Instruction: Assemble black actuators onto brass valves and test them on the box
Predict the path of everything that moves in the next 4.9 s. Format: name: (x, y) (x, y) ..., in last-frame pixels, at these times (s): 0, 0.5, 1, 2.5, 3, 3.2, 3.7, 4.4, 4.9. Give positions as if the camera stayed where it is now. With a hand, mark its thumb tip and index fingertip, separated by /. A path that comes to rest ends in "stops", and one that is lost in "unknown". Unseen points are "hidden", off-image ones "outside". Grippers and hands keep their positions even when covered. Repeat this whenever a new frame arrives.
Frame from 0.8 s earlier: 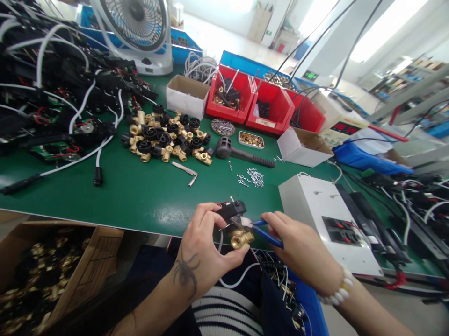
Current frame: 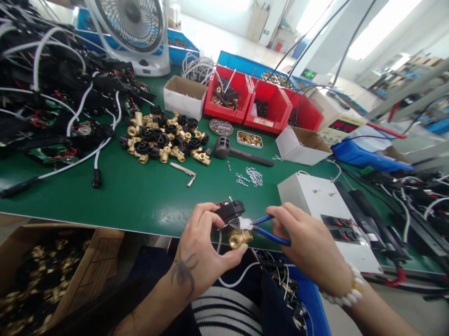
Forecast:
black actuator with brass valve attached: (232, 220) (232, 218) (237, 225) (262, 243) (265, 253) (262, 251) (261, 252) (268, 261) (277, 274)
blue-handled cutting pliers: (261, 228) (264, 209) (274, 226) stops
left hand: (236, 238)/(224, 228) (237, 238)/(224, 225) (250, 255)/(235, 231) (266, 241)/(253, 220) (269, 245)/(260, 228) (266, 242)/(259, 227) (263, 238)/(257, 227) (263, 244)/(264, 238) (271, 261)/(267, 234)
right hand: (277, 222)/(265, 220) (258, 220)/(265, 210) (252, 229)/(247, 195) (320, 195)/(320, 180) (308, 185)/(306, 182) (310, 182)/(308, 181) (314, 181)/(308, 182) (317, 179)/(315, 189) (316, 179)/(316, 189)

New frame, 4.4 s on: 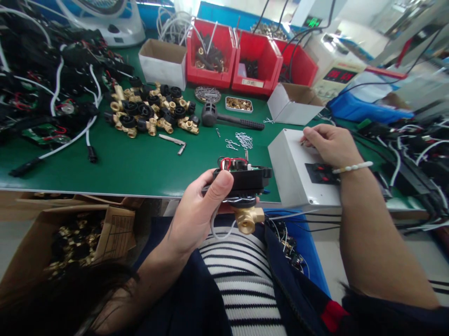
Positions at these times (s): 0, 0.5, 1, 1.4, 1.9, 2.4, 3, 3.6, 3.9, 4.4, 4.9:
black actuator with brass valve attached: (242, 188) (247, 193) (248, 192) (247, 191) (244, 185) (237, 187) (243, 195) (239, 191) (225, 197) (213, 203) (211, 202)
left hand: (230, 166)/(243, 177) (234, 173)/(244, 171) (237, 173)/(246, 172) (237, 168)/(253, 175) (230, 167)/(237, 160) (214, 168)/(253, 178) (220, 167)/(249, 180) (217, 170)/(257, 183) (222, 168)/(255, 194) (223, 182)/(250, 186) (215, 164)/(245, 184)
right hand: (303, 132)/(302, 141) (303, 132)/(302, 141) (303, 132)/(302, 142) (303, 131)/(301, 142) (301, 130)/(302, 141) (304, 122)/(302, 141) (302, 124)/(302, 141) (302, 125)/(302, 141) (302, 128)/(301, 140) (298, 136)/(301, 137) (298, 137)/(300, 138)

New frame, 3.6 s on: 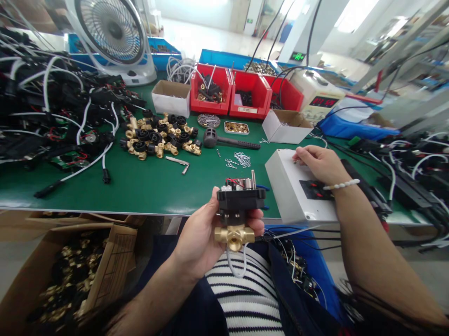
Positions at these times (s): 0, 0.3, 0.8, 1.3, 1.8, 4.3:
black actuator with brass valve attached: (239, 208) (226, 214) (215, 220) (213, 219) (211, 220) (217, 179)
left hand: (217, 189)/(252, 201) (222, 188)/(251, 211) (221, 202)/(244, 205) (215, 186)/(240, 204) (221, 189)/(238, 207) (178, 218)/(177, 215)
right hand: (292, 147)/(294, 160) (292, 149)/(294, 159) (290, 156)/(293, 157) (290, 157)/(293, 158) (289, 156)/(292, 158) (290, 148)/(295, 158)

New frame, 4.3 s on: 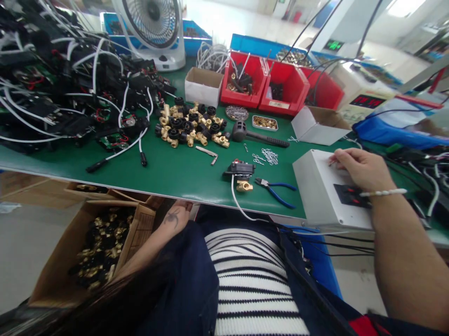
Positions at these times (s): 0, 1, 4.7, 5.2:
left hand: (202, 207)/(200, 204) (249, 188)/(246, 174) (335, 286)/(331, 281) (240, 175)/(241, 169)
right hand: (329, 151)/(331, 161) (387, 165)/(375, 167) (325, 259)/(324, 256) (285, 223)/(281, 221)

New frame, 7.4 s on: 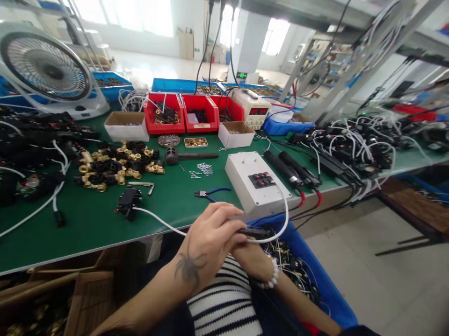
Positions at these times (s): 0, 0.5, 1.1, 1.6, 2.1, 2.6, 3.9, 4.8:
black actuator with white cable: (129, 202) (129, 202) (129, 202) (129, 202) (143, 200) (175, 223) (186, 233) (172, 203)
white test lead with black connector: (246, 240) (269, 220) (266, 227) (247, 224) (235, 242) hidden hidden hidden
left hand: (248, 233)/(250, 227) (224, 231)/(230, 228) (225, 231)/(231, 232) (218, 220)/(217, 217) (146, 200)/(138, 190) (188, 245)/(167, 197) (182, 229)/(189, 226) (131, 195)/(120, 189)
right hand: (217, 236)/(212, 243) (274, 221)/(267, 215) (269, 227)/(259, 220) (246, 218)/(235, 225) (259, 159)/(254, 155) (244, 155)/(242, 163) (193, 249)/(187, 209) (182, 222)/(182, 201)

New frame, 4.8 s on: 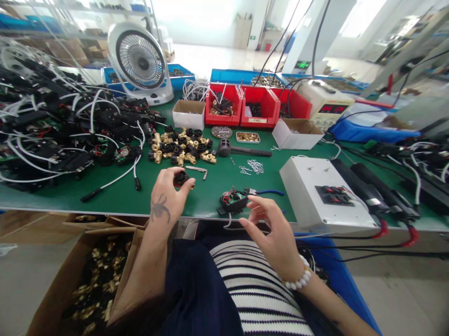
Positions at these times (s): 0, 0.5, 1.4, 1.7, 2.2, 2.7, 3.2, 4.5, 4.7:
blue-handled cutting pliers: (262, 193) (262, 193) (262, 193) (262, 193) (262, 193) (266, 193) (270, 205) (276, 240) (276, 242)
brass valve with round black mount: (182, 179) (260, 228) (261, 235) (266, 236) (262, 228) (229, 205) (230, 221) (232, 225) (232, 227)
left hand: (193, 180)/(185, 172) (277, 242)/(261, 212) (245, 222)/(254, 220) (238, 205)/(234, 188) (247, 209)/(258, 200) (237, 203)/(239, 200) (237, 222)/(247, 230) (253, 234)/(244, 212) (254, 238)/(244, 217)
right hand: (241, 218)/(244, 198) (260, 251)/(253, 217) (264, 251)/(260, 217) (271, 253)/(266, 219) (277, 244)/(264, 200) (267, 194)/(271, 199) (294, 202)/(278, 223) (258, 227)/(255, 254) (258, 229)/(253, 253)

